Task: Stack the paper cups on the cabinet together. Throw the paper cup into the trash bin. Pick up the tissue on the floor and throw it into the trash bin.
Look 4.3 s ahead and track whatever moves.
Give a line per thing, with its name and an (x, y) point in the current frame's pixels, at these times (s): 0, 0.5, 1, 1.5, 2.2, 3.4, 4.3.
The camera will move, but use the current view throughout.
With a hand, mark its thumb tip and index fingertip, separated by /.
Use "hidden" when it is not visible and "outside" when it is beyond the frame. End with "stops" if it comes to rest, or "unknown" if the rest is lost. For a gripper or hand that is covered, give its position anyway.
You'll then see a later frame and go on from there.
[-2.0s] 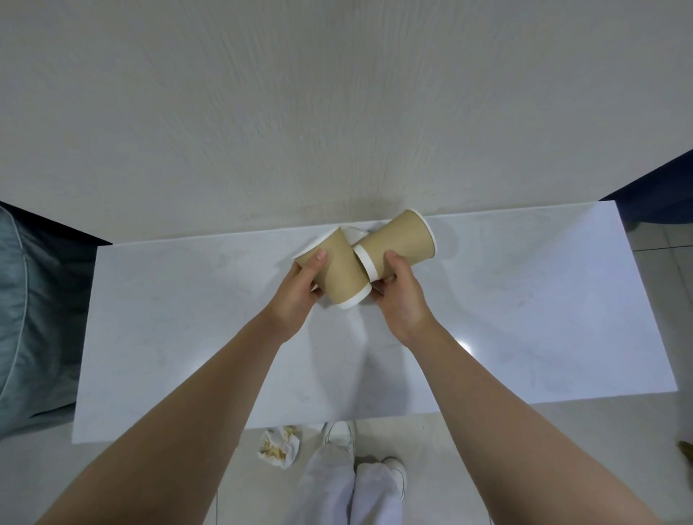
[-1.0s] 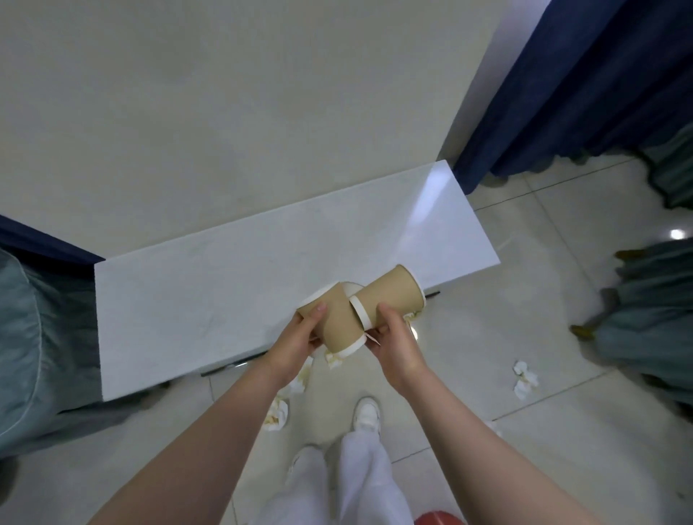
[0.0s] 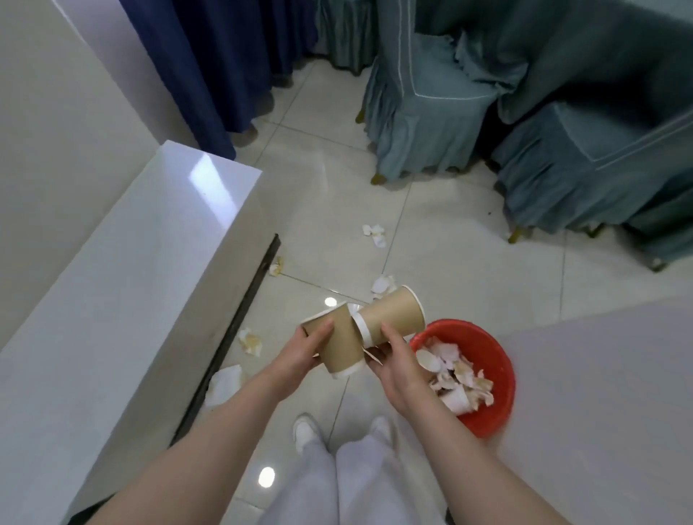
brown paper cup: (337, 340) (426, 380) (441, 383) (425, 386) stops
brown paper cup: (390, 316) (471, 379) (471, 384) (458, 348) stops
left hand: (335, 319)/(331, 316) (474, 368)/(463, 363) (482, 352)/(473, 366) (464, 349)/(459, 364) (380, 376)/(382, 378) outside (224, 477)/(211, 470)
right hand: (380, 324)/(370, 323) (496, 389)/(477, 384) (516, 390)/(495, 392) (520, 389)/(498, 393) (434, 372)/(422, 385) (236, 474)/(236, 476) (252, 430)/(238, 424)

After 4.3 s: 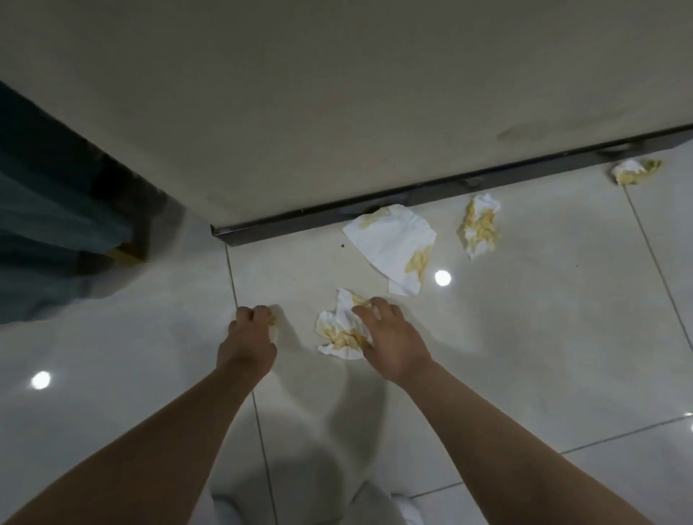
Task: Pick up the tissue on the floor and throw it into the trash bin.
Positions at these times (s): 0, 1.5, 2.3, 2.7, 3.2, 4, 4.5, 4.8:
crumpled stained tissue: (342, 327) (465, 269) (620, 420) outside outside outside outside outside
large stained white tissue: (392, 245) (389, 273) (509, 382) outside outside outside outside outside
yellow-stained tissue wad: (480, 224) (441, 280) outside outside hidden hidden hidden hidden
left hand: (269, 343)/(265, 313) (397, 290)/(401, 280) (607, 428)/(593, 395) outside unknown
right hand: (365, 340)/(355, 308) (474, 293)/(473, 274) outside outside unknown

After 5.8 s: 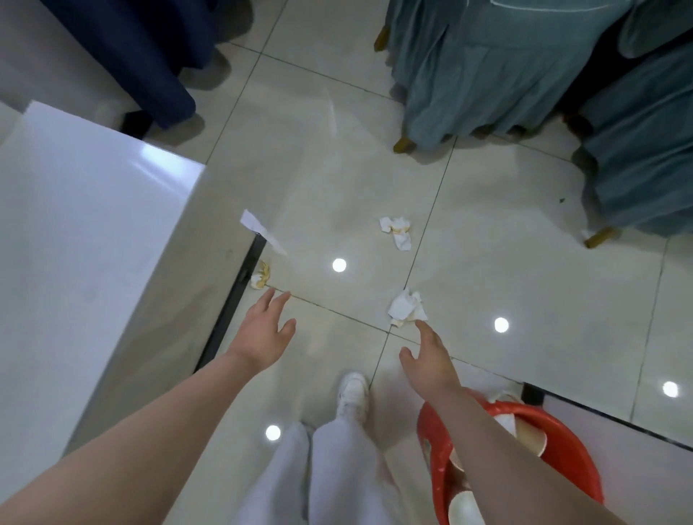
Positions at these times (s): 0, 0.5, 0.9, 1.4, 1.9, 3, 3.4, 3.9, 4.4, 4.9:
small yellow-stained tissue wad: (260, 275) (260, 275) (260, 275) (268, 266) (312, 252) (364, 241) (400, 297) (388, 303) (409, 290) (476, 373)
folded white tissue: (407, 307) (407, 307) (407, 307) (420, 314) (404, 308) (404, 308) (404, 308) (395, 305) (405, 293) (455, 368)
twisted white stained tissue: (397, 231) (397, 231) (397, 231) (397, 231) (397, 231) (413, 256) (438, 288) (437, 311) (448, 325) (508, 428)
left hand: (291, 318)/(285, 290) (278, 278)/(272, 262) (274, 279)/(274, 268) (277, 282)/(277, 270) (312, 253)/(314, 247) (363, 243)/(367, 239) (402, 295)/(409, 290) (394, 298)/(394, 297) (414, 288)/(414, 283) (482, 372)/(490, 368)
right hand: (405, 348)/(418, 321) (394, 300)/(408, 281) (384, 292)/(395, 278) (393, 300)/(400, 284) (394, 263)/(395, 251) (414, 255)/(414, 252) (439, 288)/(439, 284) (438, 312)/(437, 307) (444, 330)/(445, 324) (508, 426)/(514, 418)

